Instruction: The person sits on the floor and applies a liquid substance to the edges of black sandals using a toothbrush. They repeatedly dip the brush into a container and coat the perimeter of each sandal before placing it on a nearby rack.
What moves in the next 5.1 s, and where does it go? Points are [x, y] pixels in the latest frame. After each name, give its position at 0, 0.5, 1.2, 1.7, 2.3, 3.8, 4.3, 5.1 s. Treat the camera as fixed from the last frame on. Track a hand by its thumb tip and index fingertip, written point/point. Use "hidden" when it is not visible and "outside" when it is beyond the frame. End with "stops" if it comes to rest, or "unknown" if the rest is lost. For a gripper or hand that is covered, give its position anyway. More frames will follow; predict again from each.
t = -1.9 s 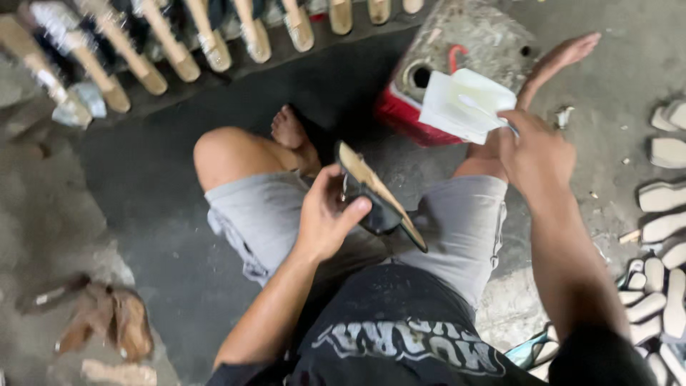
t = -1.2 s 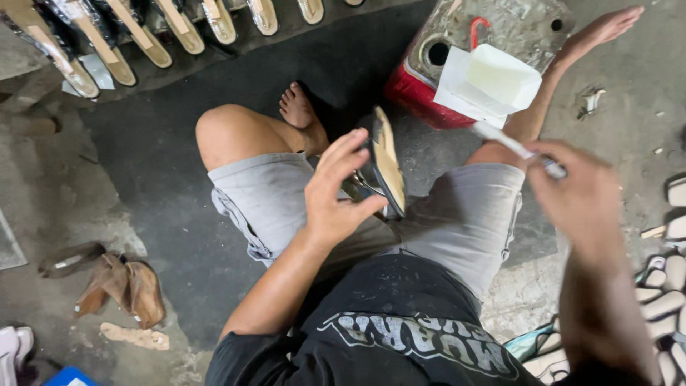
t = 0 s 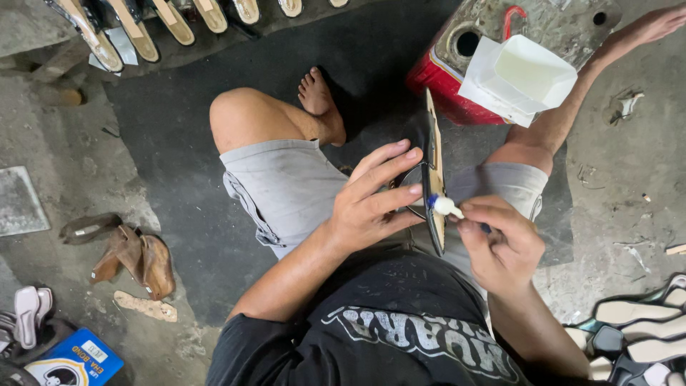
white and blue toothbrush: [459, 214] [461, 218] [463, 219] [472, 205] [479, 219] [464, 185] [465, 197] [466, 178]
black wide-strap sandal with tan underside: [433, 174] [437, 194] [433, 204] [442, 238] [438, 245] [425, 192] [426, 216] [428, 222]
left hand: [427, 220]/[419, 185] [422, 237]/[418, 177] [421, 251]/[421, 165] [417, 266]/[437, 177] [411, 256]/[433, 171] [415, 205]/[393, 119] [414, 230]/[412, 138] [415, 237]/[416, 148]
right hand: [465, 220]/[470, 210] [470, 221]/[474, 211] [471, 217]/[478, 210] [483, 202]/[491, 196] [489, 210]/[491, 203] [468, 190]/[474, 183] [472, 197]/[475, 186] [468, 182]/[475, 174]

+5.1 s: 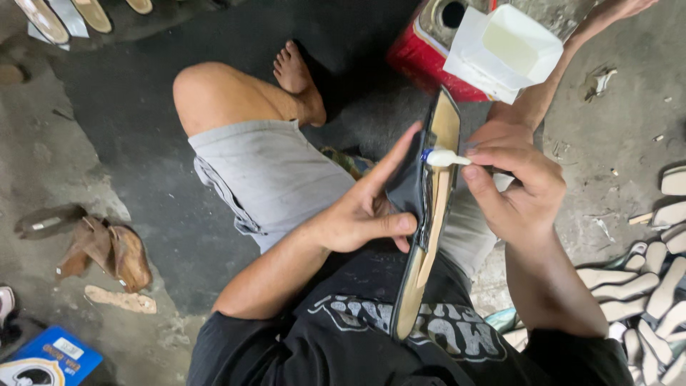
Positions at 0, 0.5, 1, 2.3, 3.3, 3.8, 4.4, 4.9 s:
white and blue toothbrush: [466, 161] [457, 200] [465, 200] [458, 203] [539, 54] [550, 105] [443, 191] [444, 215]
black wide-strap sandal with tan underside: [428, 209] [410, 173] [396, 155] [374, 135] [391, 142] [380, 143] [403, 154] [394, 144]
left hand: [414, 225]/[412, 128] [407, 192]/[364, 100] [404, 182]/[344, 96] [353, 128]/[346, 86] [410, 177]/[376, 110] [390, 160]/[364, 149] [402, 172]/[395, 175] [396, 159]/[388, 152]
right hand: [468, 164]/[477, 156] [461, 200]/[467, 189] [473, 205]/[477, 193] [450, 208]/[460, 188] [547, 72]/[549, 55] [558, 111]/[560, 99] [446, 198]/[446, 183] [444, 220]/[447, 207]

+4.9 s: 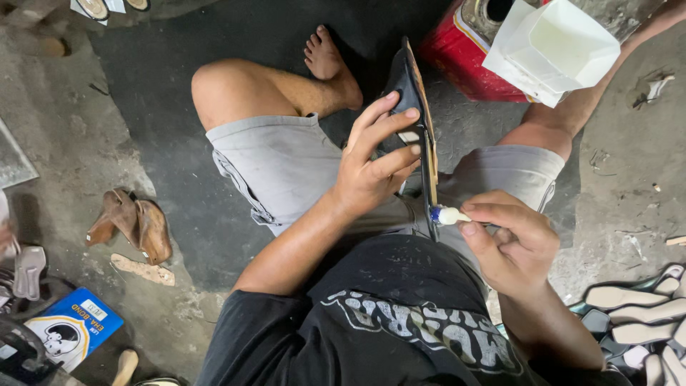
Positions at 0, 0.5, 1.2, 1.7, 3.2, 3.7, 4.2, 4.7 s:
white and blue toothbrush: [467, 219] [493, 178] [542, 130] [517, 157] [443, 208] [433, 195] [483, 142] [533, 24]
black wide-strap sandal with tan underside: [421, 139] [458, 172] [480, 188] [458, 193] [423, 149] [408, 138] [380, 144] [274, 170]
left hand: [422, 154]/[415, 148] [446, 201]/[446, 151] [438, 221]/[463, 156] [428, 207]/[456, 149] [394, 137]/[426, 104] [374, 114]/[426, 121] [408, 190]/[354, 83] [361, 247]/[348, 194]
right hand: [467, 224]/[472, 210] [492, 194]/[501, 179] [536, 147]/[552, 133] [515, 161]/[527, 155] [464, 195]/[470, 195] [457, 192]/[463, 191] [497, 144]/[460, 119] [459, 102]/[500, 37]

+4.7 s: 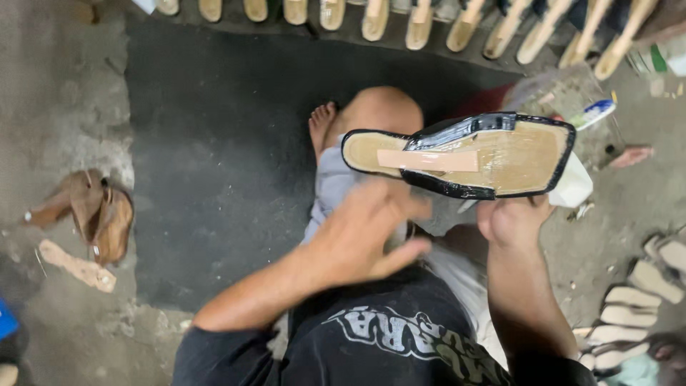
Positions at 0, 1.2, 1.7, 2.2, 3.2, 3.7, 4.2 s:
white and blue toothbrush: [568, 127] [453, 113] [460, 129] [441, 144] [530, 210] [559, 163] [524, 236]
black wide-strap sandal with tan underside: [461, 157] hidden hidden hidden outside stops
black multi-strap sandal with tan underside: hidden hidden hidden hidden [456, 210] [464, 204] [498, 195]
right hand: [507, 163]/[539, 129] [430, 145]/[434, 130] [430, 159]/[435, 148] [413, 153]/[424, 149] [530, 224]/[540, 219] [568, 178]/[568, 173] [530, 248]/[536, 236]

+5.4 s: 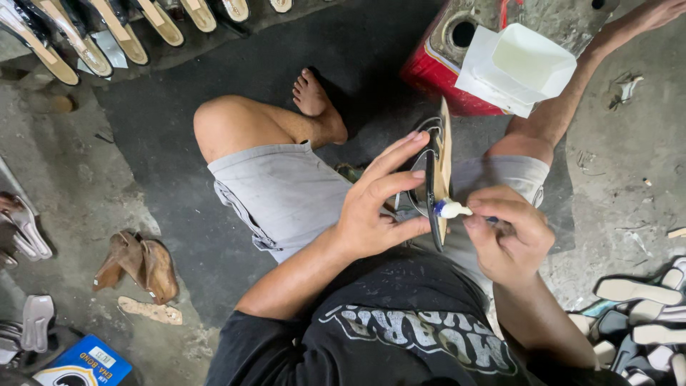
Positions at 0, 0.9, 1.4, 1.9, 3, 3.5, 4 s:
white and blue toothbrush: [467, 212] [470, 214] [478, 208] [477, 211] [476, 212] [486, 192] [440, 205]
black multi-strap sandal with tan underside: [437, 175] [439, 198] [446, 216] [442, 229] [418, 232] [421, 233] [388, 213]
left hand: [437, 227]/[422, 175] [434, 256]/[421, 170] [434, 264]/[435, 162] [424, 263]/[439, 162] [395, 195]/[422, 143] [397, 195]/[424, 147] [345, 159]/[393, 135]
right hand: [470, 214]/[481, 203] [474, 215]/[481, 206] [484, 203]/[496, 196] [482, 205]/[493, 199] [488, 202]/[497, 197] [494, 195]/[504, 186] [464, 199]/[467, 193]

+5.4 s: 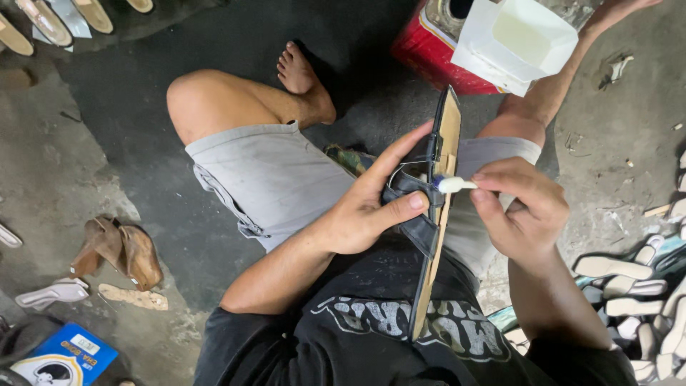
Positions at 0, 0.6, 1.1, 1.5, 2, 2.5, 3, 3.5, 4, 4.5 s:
white and blue toothbrush: [469, 186] [469, 196] [477, 198] [479, 175] [511, 108] [541, 32] [479, 164] [467, 181] [460, 205] [464, 216]
black multi-strap sandal with tan underside: [433, 212] [430, 206] [430, 207] [436, 217] [408, 226] [405, 163] [419, 140] [427, 146] [417, 133] [406, 132]
left hand: [425, 203]/[427, 127] [417, 188]/[410, 119] [420, 191]/[412, 122] [419, 206]/[417, 133] [382, 234]/[396, 151] [393, 188]/[387, 142] [400, 167]/[420, 151] [408, 187]/[421, 173] [399, 181]/[415, 164] [398, 180]/[409, 162]
right hand: [478, 184]/[484, 176] [474, 193]/[479, 187] [490, 196]/[496, 190] [483, 187]/[491, 178] [521, 120]/[525, 112] [561, 52]/[557, 50] [486, 168]/[490, 156] [475, 181]/[481, 175] [469, 202]/[476, 195] [470, 211]/[476, 202]

